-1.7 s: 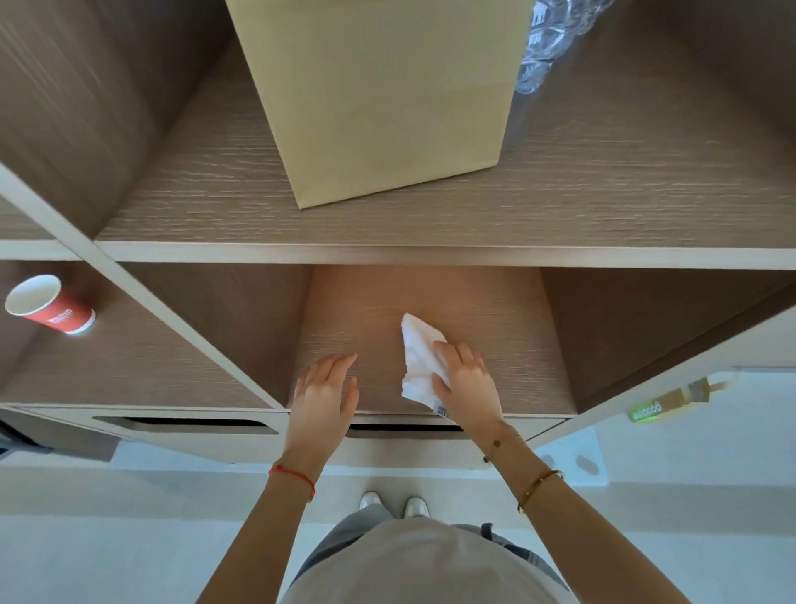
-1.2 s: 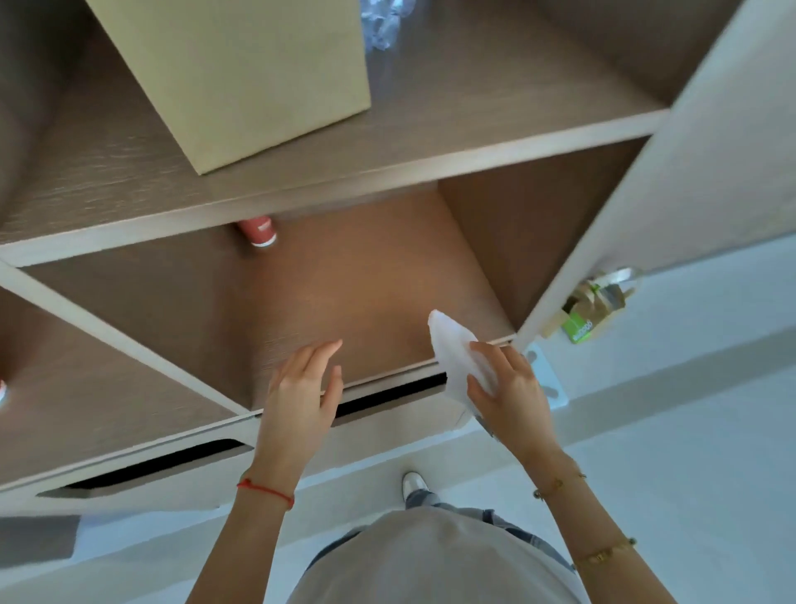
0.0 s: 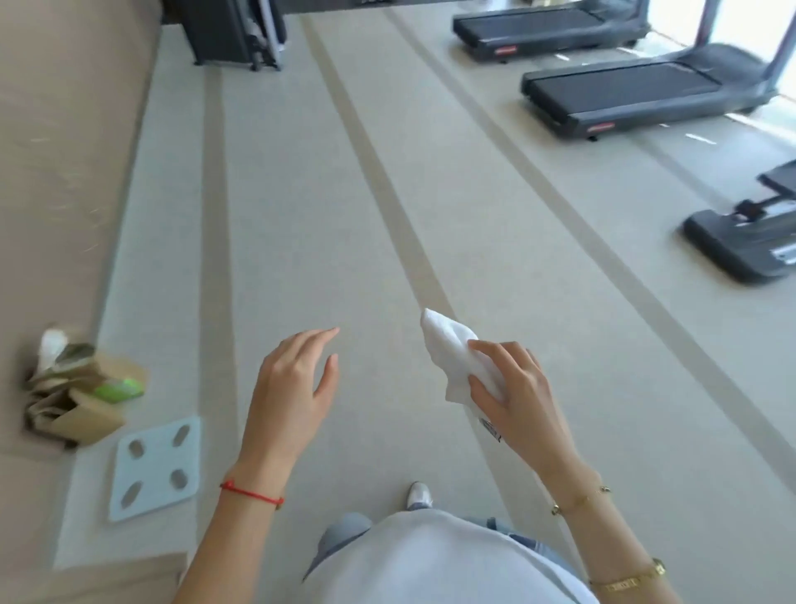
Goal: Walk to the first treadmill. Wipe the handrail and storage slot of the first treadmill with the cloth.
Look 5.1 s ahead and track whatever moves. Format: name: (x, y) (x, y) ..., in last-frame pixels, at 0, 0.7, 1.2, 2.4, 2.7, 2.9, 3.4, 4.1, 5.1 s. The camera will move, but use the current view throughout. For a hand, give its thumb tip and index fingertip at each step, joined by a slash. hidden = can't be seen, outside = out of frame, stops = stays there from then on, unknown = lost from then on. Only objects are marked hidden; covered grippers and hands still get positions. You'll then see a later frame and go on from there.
white cloth: (460, 362) (600, 188) (658, 125) (748, 17) (761, 20) (784, 7) outside outside outside
left hand: (326, 359)/(331, 333) (525, 154)/(532, 145) (594, 95)/(600, 89) outside outside outside outside outside outside
right hand: (477, 380)/(471, 350) (606, 200)/(612, 184) (659, 135)/(669, 121) (749, 23)/(755, 16) (762, 24)/(767, 19) (787, 11)/(790, 8) outside outside outside

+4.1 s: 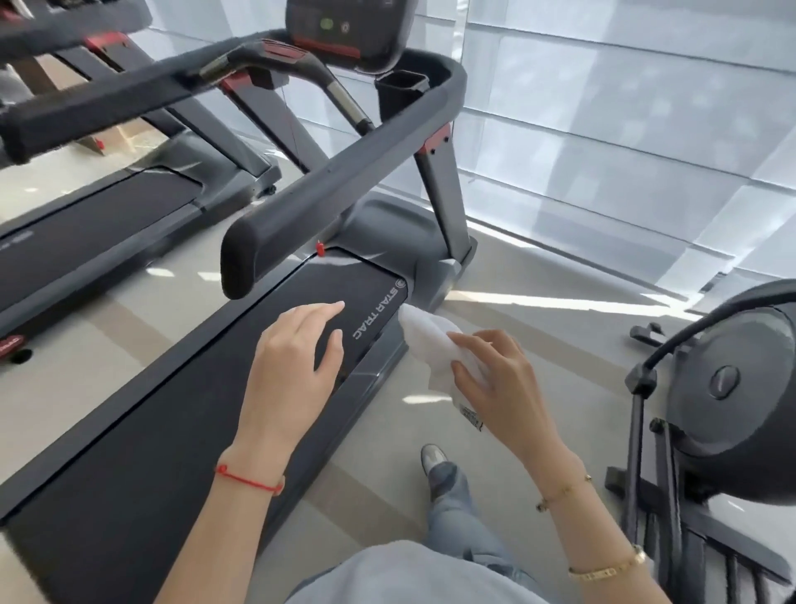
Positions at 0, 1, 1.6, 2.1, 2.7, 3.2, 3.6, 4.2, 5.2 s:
white cloth: (440, 355) (291, 197) (320, 184) (308, 190) (294, 199) (289, 211) (288, 212) (306, 201) (381, 147)
left hand: (334, 335)/(340, 306) (248, 210)/(241, 210) (245, 215)/(233, 212) (235, 217)/(226, 214) (233, 222)/(228, 220) (233, 222)/(229, 222) (232, 223)/(231, 219) (233, 220)/(228, 217) (320, 159)/(324, 168)
right hand: (459, 365)/(451, 339) (290, 188)/(271, 187) (290, 185)/(275, 183) (269, 195)/(278, 198) (255, 210)/(258, 207) (262, 211)/(260, 204) (253, 194)/(272, 206) (286, 185)/(283, 185) (369, 136)/(359, 137)

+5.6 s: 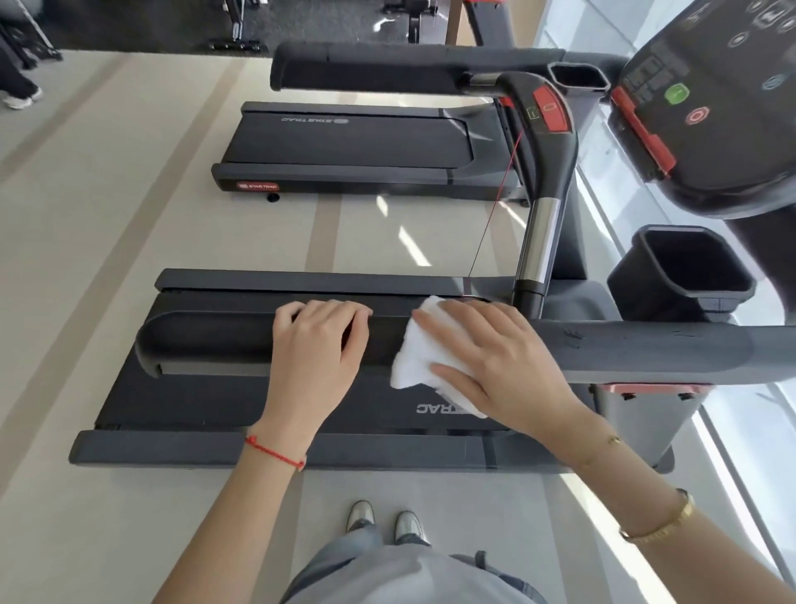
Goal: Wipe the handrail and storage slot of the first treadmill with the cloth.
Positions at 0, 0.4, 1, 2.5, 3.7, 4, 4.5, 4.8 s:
white cloth: (448, 355) (392, 353) (248, 347) (232, 349) (238, 350) (285, 348) (294, 350) (244, 349)
left hand: (355, 313)/(366, 320) (306, 314)/(316, 315) (159, 311)/(184, 302) (152, 319)/(179, 303) (150, 320)/(180, 305) (149, 318)/(178, 302) (152, 318)/(181, 302) (178, 321)/(207, 307)
right hand: (435, 354)/(428, 310) (376, 323)/(393, 317) (225, 309)/(259, 319) (227, 326)/(248, 310) (238, 297)/(263, 330) (295, 300)/(307, 330) (308, 294)/(321, 329) (244, 312)/(266, 313)

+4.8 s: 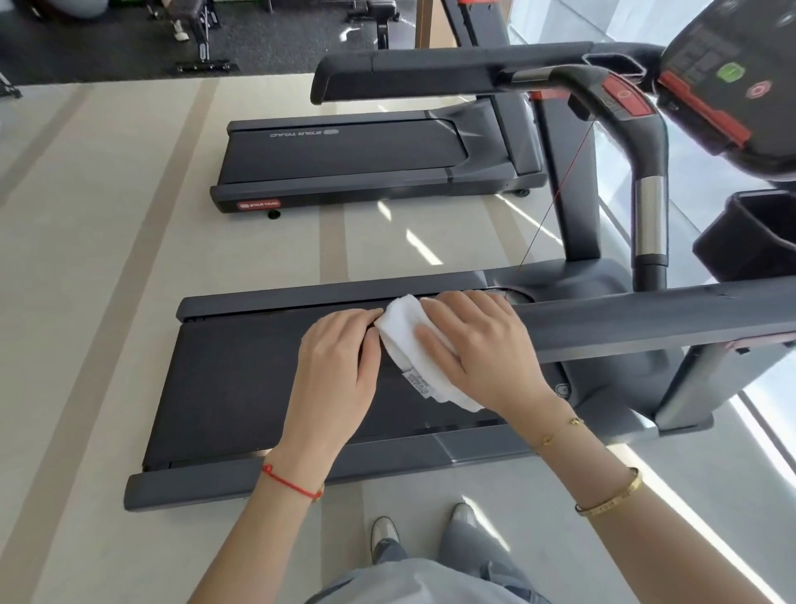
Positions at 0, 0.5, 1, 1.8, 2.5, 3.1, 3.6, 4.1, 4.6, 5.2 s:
white cloth: (429, 351) (542, 339) (661, 328) (670, 327) (705, 323) outside outside (754, 231) (767, 229) outside
left hand: (367, 331)/(382, 316) (494, 318)/(486, 311) (611, 306)/(592, 300) (628, 302)/(612, 295) (655, 303)/(635, 293) (762, 283)/(743, 288) (787, 255)/(760, 253) (767, 231)/(723, 214) (770, 232)/(734, 214) (768, 233)/(730, 216)
right hand: (431, 315)/(437, 315) (542, 318)/(535, 304) (679, 298)/(664, 292) (675, 310)/(662, 291) (719, 297)/(708, 284) outside outside (745, 213)/(724, 196) (768, 213)/(755, 190) outside/(791, 202)

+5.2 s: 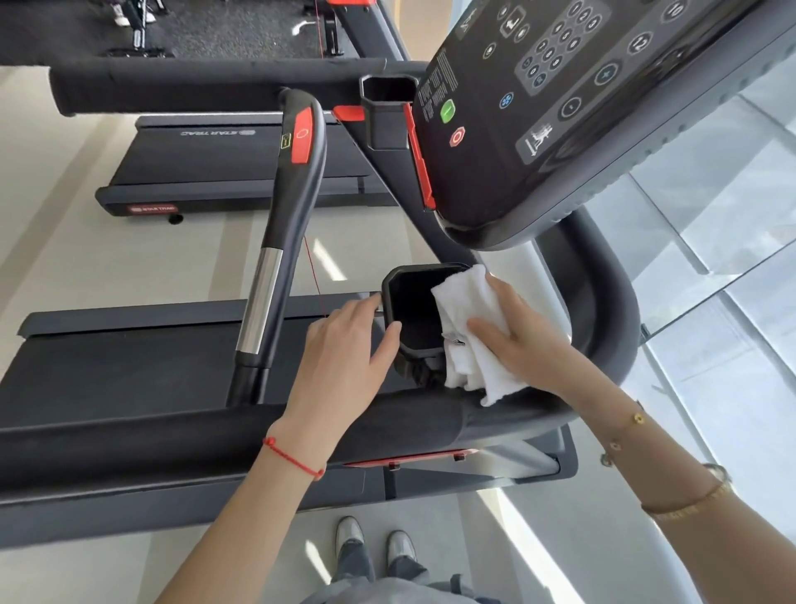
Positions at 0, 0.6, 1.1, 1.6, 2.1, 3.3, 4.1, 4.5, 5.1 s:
white cloth: (479, 335) (440, 309) (467, 310) (474, 319) (463, 352) (435, 304) (438, 303) (475, 321) (474, 323)
left hand: (394, 322)/(381, 291) (396, 320)/(381, 291) (396, 320)/(383, 290) (395, 321)/(386, 294) (377, 322)/(382, 294) (399, 316)/(388, 301) (399, 315)/(384, 291) (401, 315)/(395, 296) (400, 314)/(396, 300)
right hand: (470, 318)/(484, 271) (414, 288)/(384, 265) (455, 293)/(459, 254) (469, 301)/(464, 267) (460, 348)/(429, 313) (406, 289)/(394, 260) (401, 286)/(379, 262) (462, 307)/(468, 257) (460, 307)/(469, 267)

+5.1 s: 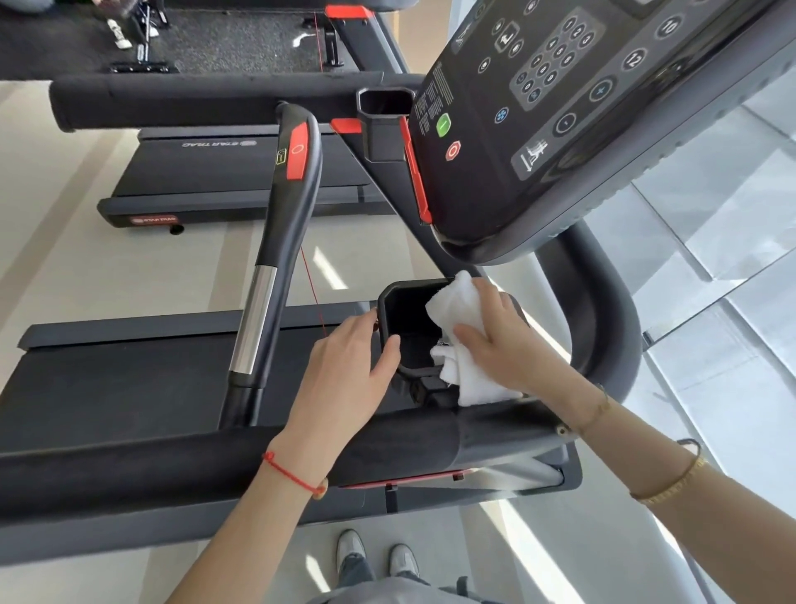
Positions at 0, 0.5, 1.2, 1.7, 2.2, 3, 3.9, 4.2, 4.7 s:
white cloth: (473, 340) (440, 325) (460, 324) (501, 353) (460, 385) (473, 324) (460, 320) (462, 325) (473, 340)
left hand: (396, 333)/(392, 317) (395, 334)/(387, 314) (394, 334)/(391, 318) (391, 332)/(385, 306) (376, 329)/(384, 305) (390, 337)/(384, 298) (390, 335)/(377, 291) (397, 328)/(380, 279) (398, 328)/(381, 279)
right hand: (458, 324)/(466, 283) (416, 308)/(387, 279) (444, 315)/(434, 261) (494, 331)/(490, 302) (418, 384)/(417, 354) (452, 312)/(435, 266) (442, 309)/(423, 269) (446, 306)/(431, 265) (462, 321)/(473, 303)

